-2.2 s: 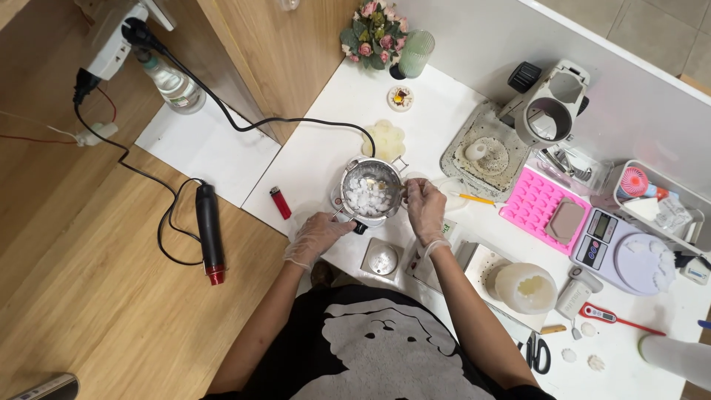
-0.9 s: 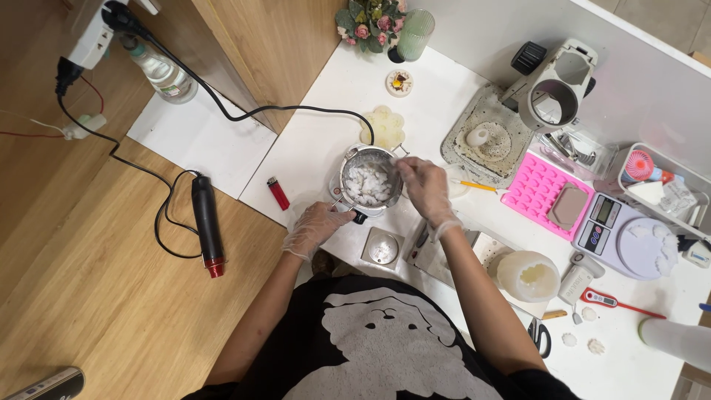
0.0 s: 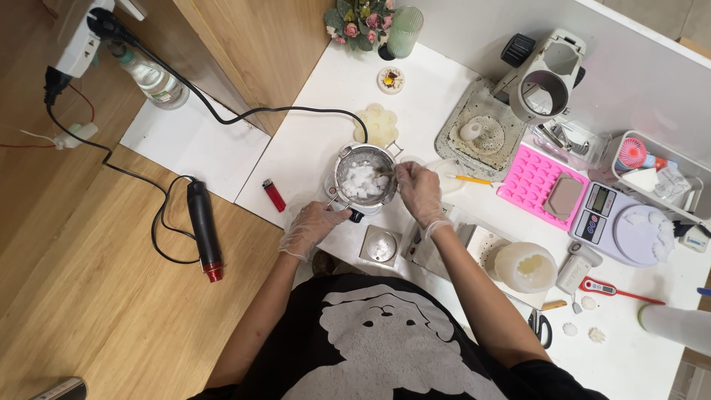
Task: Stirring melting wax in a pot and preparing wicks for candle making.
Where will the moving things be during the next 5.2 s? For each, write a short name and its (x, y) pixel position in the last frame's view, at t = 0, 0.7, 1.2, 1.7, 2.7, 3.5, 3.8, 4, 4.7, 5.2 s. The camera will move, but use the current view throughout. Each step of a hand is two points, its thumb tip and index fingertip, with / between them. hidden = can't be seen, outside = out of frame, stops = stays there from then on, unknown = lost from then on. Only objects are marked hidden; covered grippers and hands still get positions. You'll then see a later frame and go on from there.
metal stirring spoon: (388, 176) (397, 171) (381, 188) (378, 177) (381, 187) (380, 193) (375, 201) (374, 189) (381, 189) (380, 203)
right hand: (396, 168)/(397, 173) (400, 168)/(401, 172) (393, 183)/(388, 190) (384, 178)/(381, 181) (391, 186)/(389, 188) (398, 194)/(392, 196) (387, 202)/(383, 200) (393, 192)/(389, 189) (400, 196)/(394, 193) (393, 204)/(391, 203)

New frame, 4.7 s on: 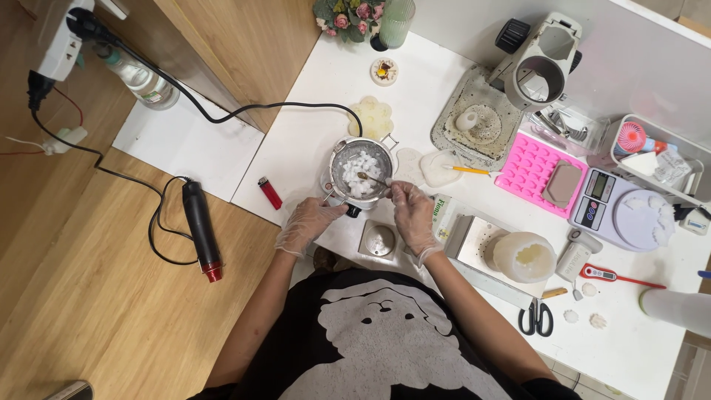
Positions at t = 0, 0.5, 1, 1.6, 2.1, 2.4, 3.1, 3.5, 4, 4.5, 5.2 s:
metal stirring spoon: (375, 180) (375, 194) (378, 190) (368, 195) (386, 185) (383, 177) (369, 168) (380, 183) (374, 168) (382, 164) (372, 176)
right hand: (396, 186)/(389, 183) (389, 195)/(386, 193) (391, 192)/(388, 191) (383, 195)/(380, 196) (404, 185)/(395, 188) (390, 174)/(388, 172) (378, 169)/(377, 167) (389, 178)/(387, 179) (391, 167)/(384, 170) (393, 166)/(392, 166) (388, 179)/(384, 179)

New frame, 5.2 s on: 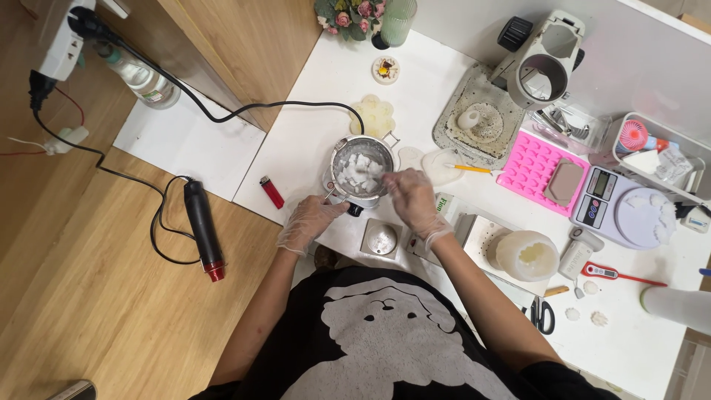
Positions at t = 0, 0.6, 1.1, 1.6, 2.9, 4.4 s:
right hand: (390, 177)/(386, 177) (385, 184)/(385, 182) (378, 180)/(376, 178) (378, 178)/(378, 179) (391, 175)/(392, 175) (377, 158)/(372, 157)

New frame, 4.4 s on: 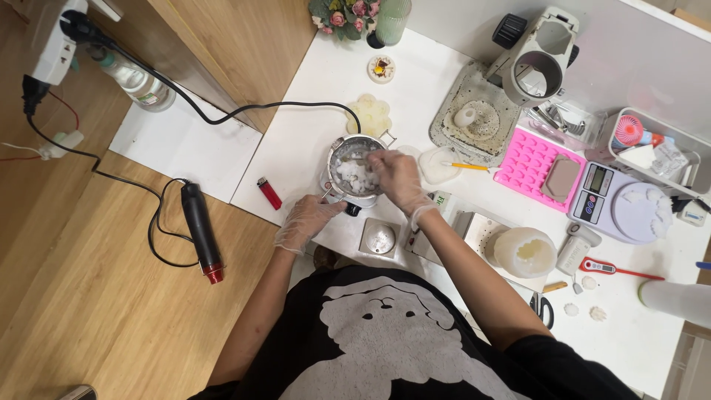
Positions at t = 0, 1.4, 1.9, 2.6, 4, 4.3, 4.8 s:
metal stirring spoon: (368, 162) (355, 164) (356, 166) (351, 168) (354, 166) (361, 167) (359, 170)
right hand: (374, 157)/(370, 155) (366, 161)/(361, 162) (363, 164)/(360, 166) (361, 166)/(353, 168) (363, 158)/(361, 162) (375, 146)/(368, 158) (364, 151)/(365, 162)

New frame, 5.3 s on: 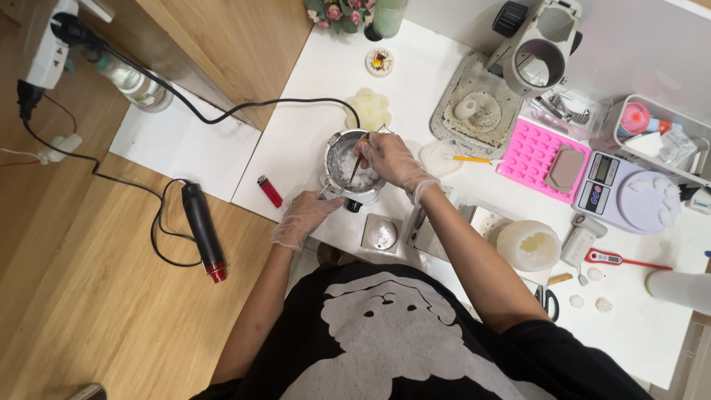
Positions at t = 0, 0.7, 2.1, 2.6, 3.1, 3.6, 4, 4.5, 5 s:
metal stirring spoon: (357, 166) (361, 169) (357, 153) (363, 150) (391, 159) stops
right hand: (360, 143)/(360, 155) (354, 148)/(354, 159) (354, 154)/(361, 153) (368, 158)/(365, 152) (457, 182)/(459, 170) (657, 103)/(654, 95) (540, 93)/(552, 91) (632, 70)/(623, 84) outside/(702, 80)

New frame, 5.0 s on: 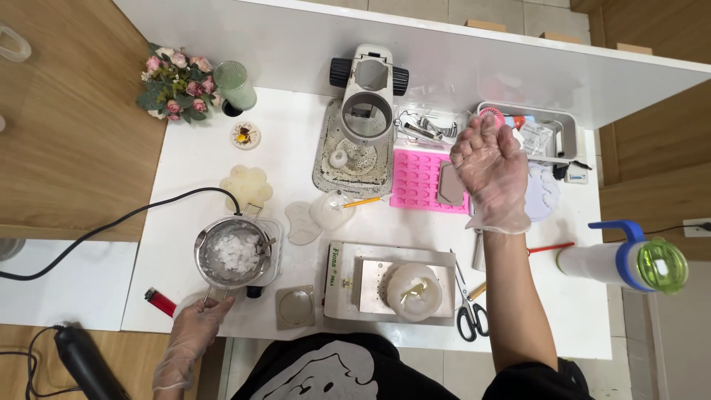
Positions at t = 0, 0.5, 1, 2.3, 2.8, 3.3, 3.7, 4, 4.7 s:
metal stirring spoon: (264, 246) (264, 246) (264, 246) (264, 246) (258, 241) (253, 238) (266, 235) (250, 253) (238, 259)
left hand: (233, 298)/(225, 312) (235, 300)/(223, 315) (231, 303)/(221, 318) (225, 305)/(217, 316) (218, 308)/(207, 315) (219, 305)/(212, 307) stops
right hand: (507, 126)/(491, 119) (529, 145)/(481, 118) (301, 261)/(288, 243) (383, 258)/(389, 244) (243, 260)/(261, 230) (246, 242)/(242, 241) (255, 246)/(251, 246) (249, 256)/(246, 262) (235, 259)/(231, 259)

